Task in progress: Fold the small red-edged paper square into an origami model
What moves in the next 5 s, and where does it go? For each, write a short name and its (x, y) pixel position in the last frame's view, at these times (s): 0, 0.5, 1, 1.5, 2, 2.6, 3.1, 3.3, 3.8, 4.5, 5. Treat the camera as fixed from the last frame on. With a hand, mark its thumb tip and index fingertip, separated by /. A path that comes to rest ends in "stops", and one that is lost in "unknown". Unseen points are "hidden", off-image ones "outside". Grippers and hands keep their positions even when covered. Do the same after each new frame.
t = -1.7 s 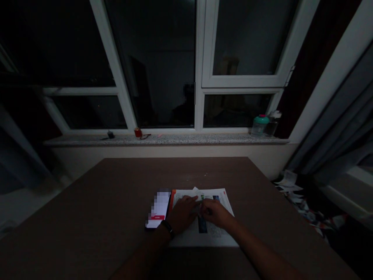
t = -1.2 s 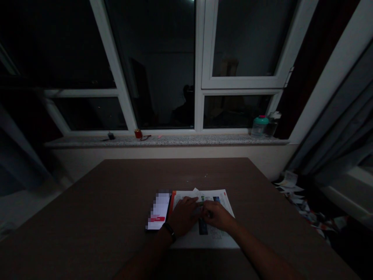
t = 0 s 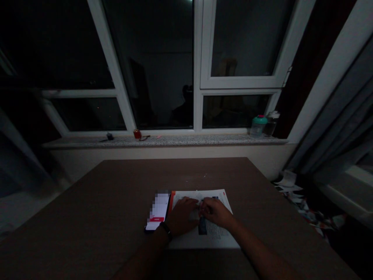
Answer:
left hand: (198, 223)/(201, 207) (197, 224)/(200, 209) (198, 224)/(202, 208) (199, 228)/(202, 213) (192, 221)/(201, 212) (187, 217)/(201, 212) (193, 217)/(198, 213) (191, 213)/(195, 210) (194, 217)/(198, 212) (196, 215)/(197, 205) (194, 210)/(197, 202)
right hand: (205, 212)/(203, 212) (208, 202)/(207, 202) (207, 203)/(209, 204) (209, 200)/(209, 203) (211, 201)/(211, 202) (217, 202)/(214, 202) (208, 210)/(203, 206) (206, 214)/(202, 212) (215, 203)/(208, 201) (203, 215)/(201, 205) (204, 209)/(201, 204)

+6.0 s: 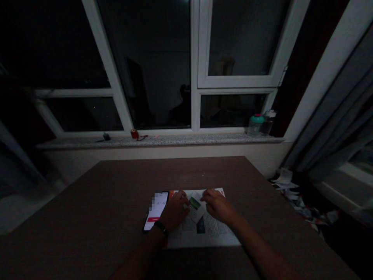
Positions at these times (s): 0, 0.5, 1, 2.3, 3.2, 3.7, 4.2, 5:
left hand: (186, 209)/(189, 206) (188, 211)/(192, 201) (189, 213)/(197, 204) (199, 224)/(199, 207) (198, 219)/(199, 207) (194, 219)/(198, 206) (194, 211)/(198, 206) (195, 208)/(195, 202)
right hand: (211, 205)/(202, 202) (205, 209)/(199, 206) (204, 213)/(199, 207) (202, 221)/(198, 207) (201, 215)/(198, 206) (201, 212)/(198, 205) (202, 215)/(198, 205) (202, 204)/(198, 202)

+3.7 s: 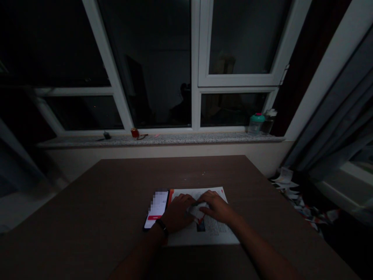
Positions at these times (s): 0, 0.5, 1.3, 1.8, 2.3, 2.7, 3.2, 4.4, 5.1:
small red-edged printed paper square: (197, 210) (198, 210) (198, 209) (199, 207) (200, 205) (200, 205) (202, 207) (204, 209) (205, 209)
left hand: (194, 217)/(198, 205) (194, 209)/(198, 205) (194, 207)/(195, 200) (194, 210)/(198, 210) (197, 213)/(202, 213) (199, 215)/(203, 213) (204, 220)/(205, 217) (205, 224)/(206, 218) (206, 225)/(206, 220)
right hand: (201, 210)/(198, 204) (201, 213)/(198, 203) (202, 203)/(198, 200) (201, 196)/(200, 199) (200, 196)/(199, 197) (202, 201)/(199, 198) (204, 197)/(204, 195) stops

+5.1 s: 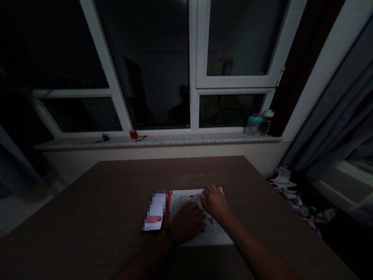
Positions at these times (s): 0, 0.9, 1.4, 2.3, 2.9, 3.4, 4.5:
small red-edged printed paper square: (204, 210) (203, 210) (201, 206) (196, 202) stops
left hand: (206, 226)/(205, 221) (206, 228)/(207, 218) (203, 222)/(203, 217) (200, 220)/(201, 215) (199, 223)/(202, 214) (199, 221)/(202, 212) (199, 224)/(201, 214)
right hand: (203, 198)/(204, 196) (204, 197)/(204, 196) (206, 197)/(207, 196) (208, 204)/(200, 202) stops

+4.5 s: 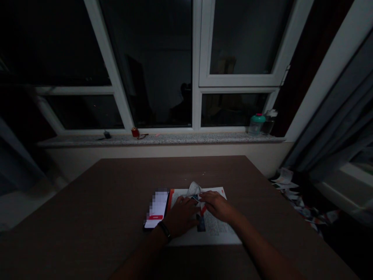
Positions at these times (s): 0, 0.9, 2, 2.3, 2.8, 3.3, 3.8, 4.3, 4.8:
left hand: (200, 223)/(202, 213) (198, 224)/(202, 216) (199, 228)/(202, 217) stops
right hand: (208, 205)/(198, 202) (208, 206)/(198, 202) (207, 206)/(198, 201) (203, 206)/(197, 201) (203, 207)/(197, 201) (203, 207)/(197, 201) (202, 210)/(198, 202) (203, 210)/(198, 203) (202, 214)/(197, 201)

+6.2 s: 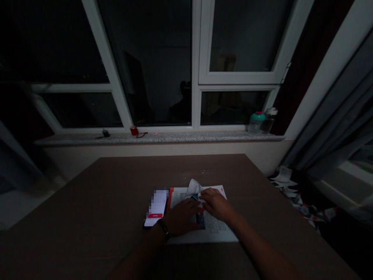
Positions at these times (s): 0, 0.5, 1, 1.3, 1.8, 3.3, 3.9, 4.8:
left hand: (200, 231)/(203, 213) (199, 231)/(202, 217) (199, 230)/(202, 218) (199, 230)/(202, 217) (199, 230)/(202, 217) (200, 221)/(201, 216) stops

